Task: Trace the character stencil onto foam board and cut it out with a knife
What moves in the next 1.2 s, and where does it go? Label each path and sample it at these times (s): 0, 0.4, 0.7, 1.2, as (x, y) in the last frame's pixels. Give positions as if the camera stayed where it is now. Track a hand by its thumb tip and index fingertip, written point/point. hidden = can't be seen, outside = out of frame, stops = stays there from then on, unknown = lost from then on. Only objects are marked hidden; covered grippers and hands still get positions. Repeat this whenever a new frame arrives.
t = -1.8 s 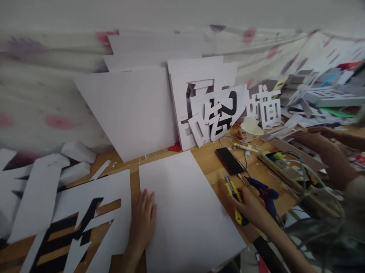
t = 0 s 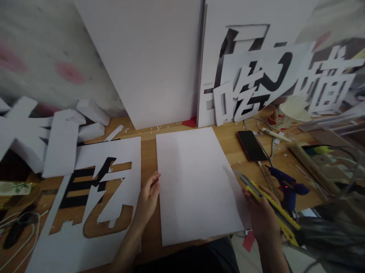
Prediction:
yellow utility knife: hidden (272, 212) (215, 180) (185, 162)
white foam board with traced outline: (197, 182) (199, 181) (203, 178) (203, 178)
left hand: (158, 181)/(160, 174) (163, 152)/(163, 146) (173, 130)/(171, 131) (175, 128)/(173, 132)

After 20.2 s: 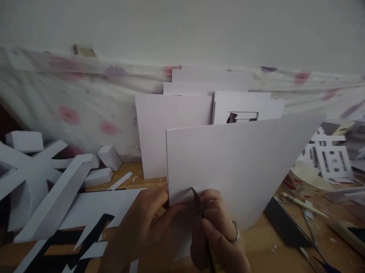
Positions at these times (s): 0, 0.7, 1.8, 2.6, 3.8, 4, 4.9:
yellow utility knife: (210, 243) (205, 243) hidden outside (267, 215) (269, 215) (266, 213)
white foam board with traced outline: (225, 178) (225, 180) (225, 185) (231, 265) (207, 262) (206, 254) (206, 254)
left hand: (182, 202)/(178, 207) (182, 203)/(179, 209) (183, 197)/(180, 203) (182, 176)/(175, 175) (226, 196)/(219, 195) (226, 191)/(218, 198) (222, 187)/(216, 198)
right hand: (202, 221)/(200, 241) (199, 221)/(189, 238) unknown

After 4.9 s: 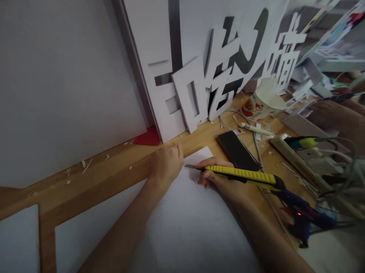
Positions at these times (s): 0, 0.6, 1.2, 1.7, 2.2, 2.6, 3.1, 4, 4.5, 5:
yellow utility knife: (238, 174) (236, 161) (234, 162) (234, 163) (235, 164) (240, 171) (239, 192) (237, 198) (238, 205) (240, 207)
left hand: (179, 144)/(174, 157) (193, 154)/(175, 164) stops
right hand: (200, 169)/(196, 166) (198, 162)/(194, 171) (199, 165)/(194, 173) (198, 163)/(195, 173) (199, 164)/(195, 173) (199, 163)/(195, 173) (195, 172)/(194, 175) (196, 171)/(196, 178) (196, 174)/(195, 178) (197, 175)/(195, 179)

